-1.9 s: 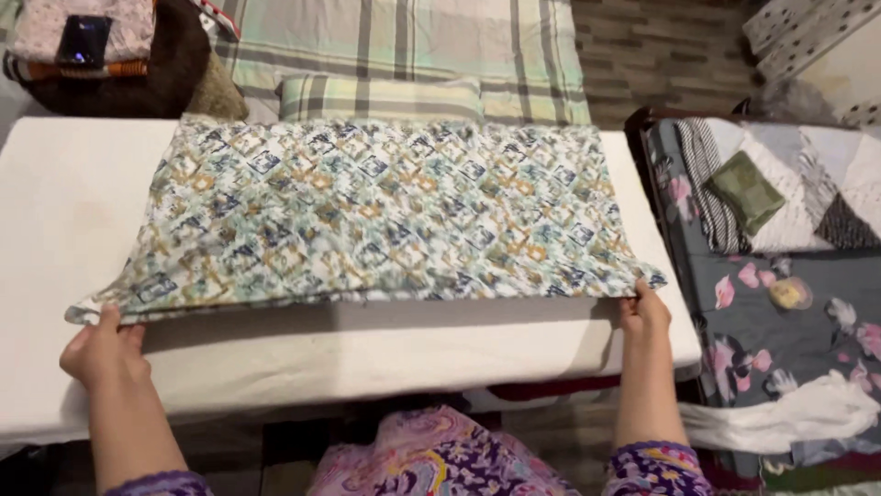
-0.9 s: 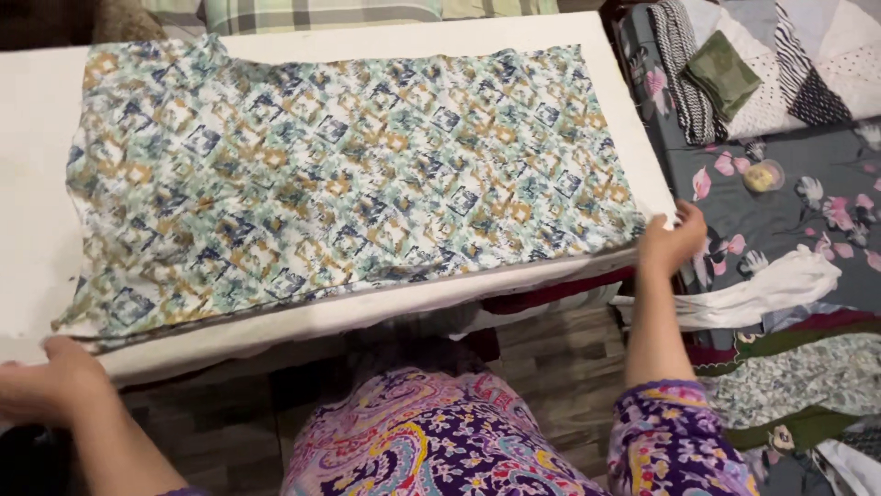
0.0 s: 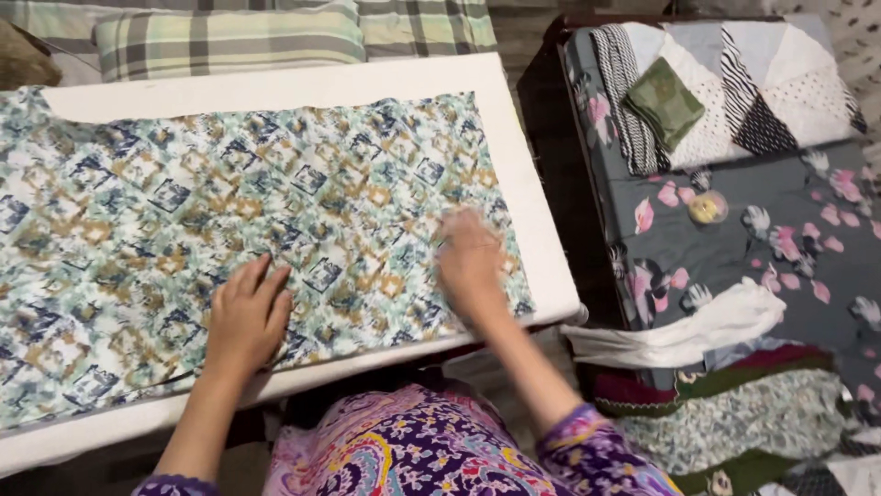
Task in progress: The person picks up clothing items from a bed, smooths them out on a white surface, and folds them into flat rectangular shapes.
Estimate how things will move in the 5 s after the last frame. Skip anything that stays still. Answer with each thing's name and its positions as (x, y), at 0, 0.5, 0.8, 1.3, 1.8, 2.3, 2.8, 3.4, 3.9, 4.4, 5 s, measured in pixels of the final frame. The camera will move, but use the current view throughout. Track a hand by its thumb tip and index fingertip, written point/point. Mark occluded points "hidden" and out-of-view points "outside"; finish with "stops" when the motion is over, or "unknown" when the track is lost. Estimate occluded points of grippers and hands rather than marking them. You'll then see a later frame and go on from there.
white, teal and mustard patterned shirt: (248, 241) (248, 241) (248, 241) (250, 256) (243, 284) (240, 301) (241, 296) (222, 284) (194, 296) (201, 308) (201, 308)
left hand: (288, 296)/(286, 271) (264, 223)/(266, 217) (248, 162)/(259, 149) (211, 155)/(206, 146) (174, 228)/(185, 219) (218, 317)/(223, 304) (227, 341)/(243, 319) (323, 246)/(327, 231) (321, 246)/(320, 230) (331, 255)/(320, 221) (341, 254)/(323, 219)
right hand: (441, 256)/(447, 230) (412, 162)/(423, 131) (338, 194)/(323, 168) (454, 133)/(451, 113) (509, 164)/(517, 158) (530, 268)/(519, 264) (524, 289)/(508, 282) (498, 192)/(509, 185) (391, 227)/(378, 196) (426, 235)/(435, 198) (455, 230)/(466, 192)

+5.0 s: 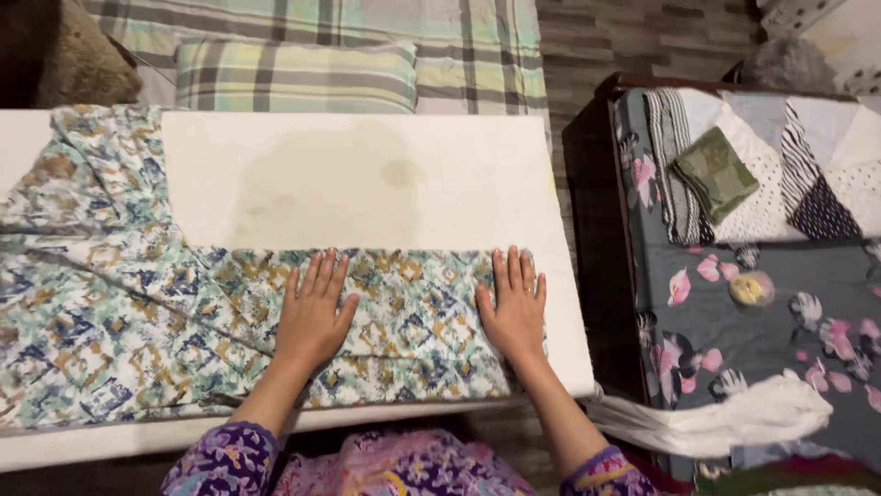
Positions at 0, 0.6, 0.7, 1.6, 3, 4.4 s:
white, teal and mustard patterned shirt: (234, 324) (234, 324) (234, 324) (252, 307) (210, 332) (188, 328)
left hand: (358, 296)/(347, 258) (354, 301)/(346, 262) (356, 302)/(348, 264) (59, 395)/(73, 392) outside outside/(4, 226)
right hand: (476, 288)/(494, 251) (473, 294)/(490, 256) (476, 296)/(492, 257) (176, 354)/(164, 334) (48, 282)/(44, 275) outside

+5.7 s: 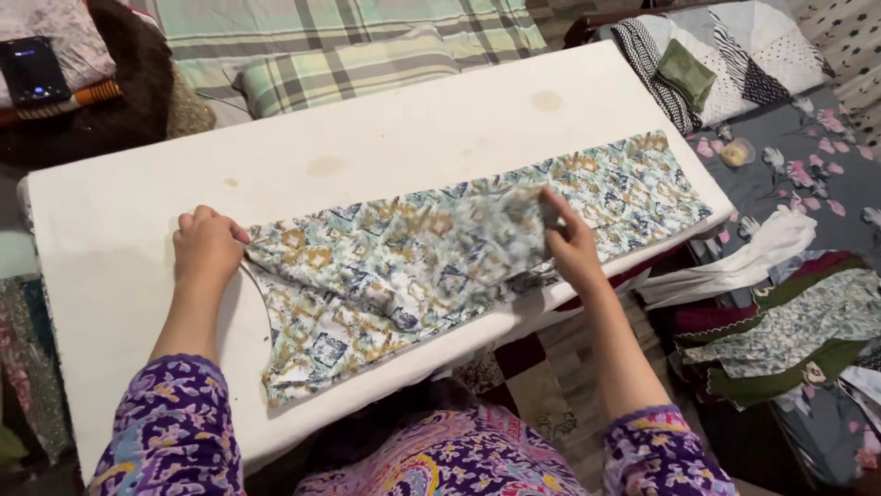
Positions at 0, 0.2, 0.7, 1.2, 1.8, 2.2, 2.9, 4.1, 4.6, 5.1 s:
white, teal and mustard patterned shirt: (461, 262) (459, 261) (462, 257) (464, 251) (458, 246) (461, 244) (481, 243) (485, 244) (449, 252) (402, 270)
left hand: (236, 240)/(244, 244) (240, 233)/(236, 237) (221, 241)/(227, 223) (237, 234)/(239, 226) (214, 240)/(230, 240) (378, 236)/(372, 216) (409, 244)/(381, 218) (543, 196)/(522, 173) (410, 215)/(438, 212) (389, 268)/(374, 248)
right hand: (547, 240)/(543, 192) (542, 236)/(538, 188) (469, 248)/(472, 227) (398, 299)/(390, 279) (422, 296)/(409, 282) (404, 269)/(389, 231) (533, 220)/(526, 193) (680, 173)/(672, 159) (543, 221)/(517, 186) (534, 216)/(526, 182)

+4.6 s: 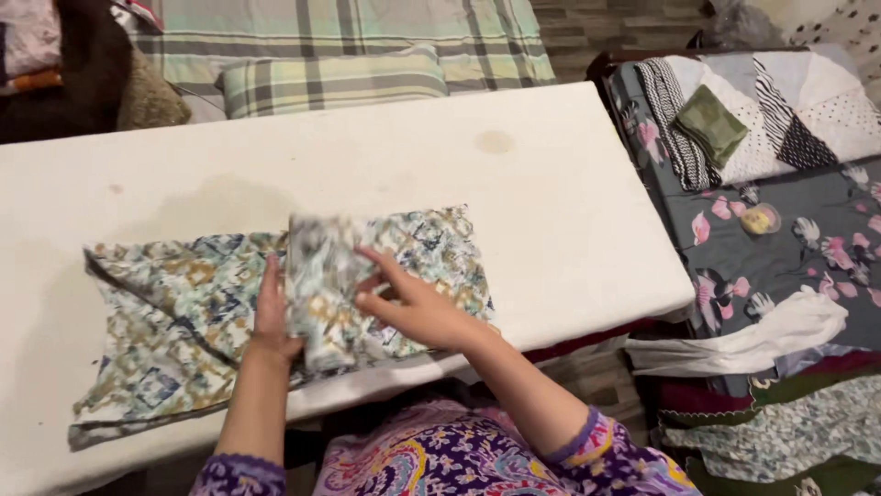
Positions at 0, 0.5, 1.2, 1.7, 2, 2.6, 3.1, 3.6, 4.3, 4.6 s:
white, teal and mustard patterned shirt: (282, 310) (270, 312) (282, 308) (282, 308) (288, 296) (299, 287) (316, 281) (389, 241) (378, 272) (372, 269)
left hand: (272, 257)/(322, 254) (285, 301)/(281, 276) (351, 255)/(340, 231) (346, 251)/(331, 229) (407, 219)/(408, 211) (461, 210)/(436, 207) (467, 193)/(453, 195) (536, 156)/(524, 145) (416, 260)/(400, 232) (422, 271)/(409, 243)
right hand: (358, 301)/(360, 250) (414, 278)/(413, 238) (365, 276)/(363, 237) (415, 294)/(415, 256) (480, 337)/(492, 287) (478, 342)/(489, 295) (497, 328)/(498, 314) (576, 284)/(577, 265) (529, 234)/(539, 231) (528, 216)/(534, 196)

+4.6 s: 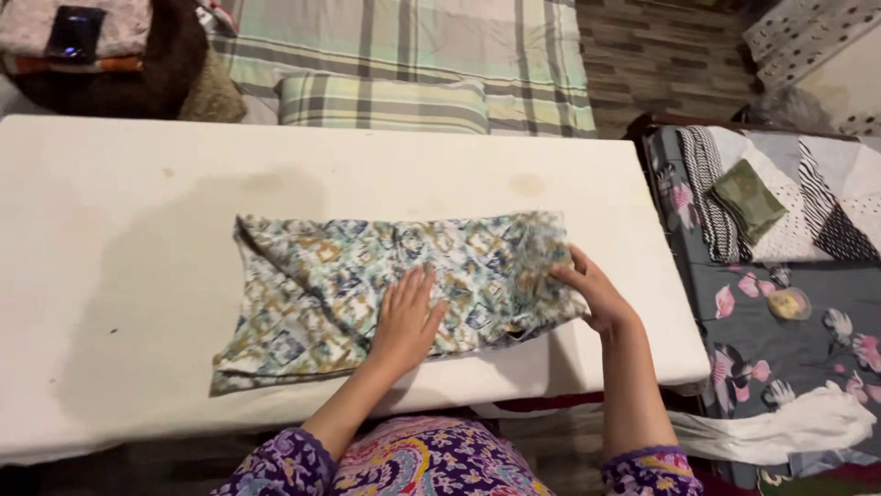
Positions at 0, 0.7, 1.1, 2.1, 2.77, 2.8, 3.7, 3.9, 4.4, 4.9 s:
white, teal and mustard patterned shirt: (392, 293) (344, 294) (333, 297) (322, 296) (332, 293) (333, 295) (375, 268) (376, 265) (373, 263) (397, 280)
left hand: (441, 304)/(433, 274) (319, 288)/(305, 256) (272, 295)/(263, 269) (306, 278)/(295, 251) (304, 283)/(290, 257) (304, 283)/(290, 257) (277, 243)/(321, 256) (314, 257)/(318, 256) (326, 268)/(315, 254) (341, 287)/(337, 266)
right hand: (555, 269)/(563, 249) (390, 273)/(400, 238) (345, 291)/(352, 251) (354, 291)/(363, 253) (392, 286)/(402, 273) (393, 285)/(402, 273) (376, 340)/(364, 310) (421, 302)/(434, 277) (406, 293)/(426, 290) (469, 276)/(460, 267)

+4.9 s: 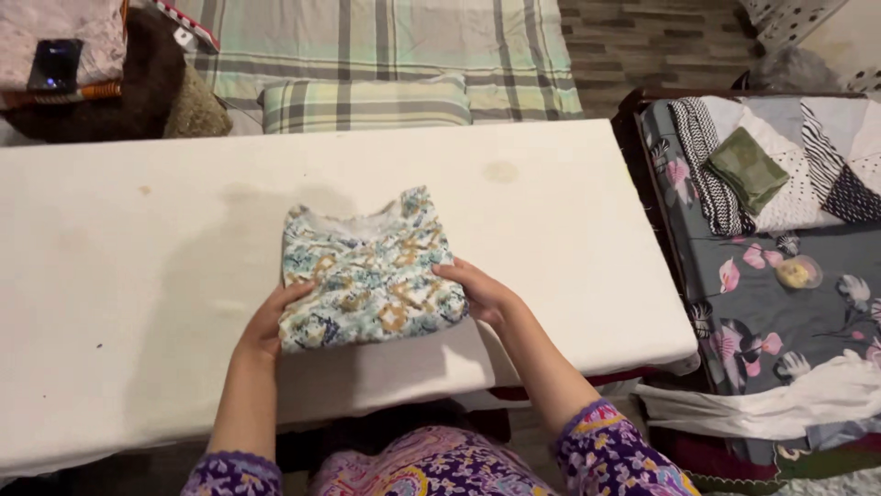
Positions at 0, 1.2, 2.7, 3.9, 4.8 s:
white, teal and mustard patterned shirt: (372, 276) (625, 133) (621, 180) hidden hidden
left hand: (314, 285)/(312, 265) (592, 126)/(552, 91) (638, 263)/(635, 254) outside outside
right hand: (441, 266)/(435, 258) (689, 132)/(678, 107) (708, 307)/(695, 297) outside outside

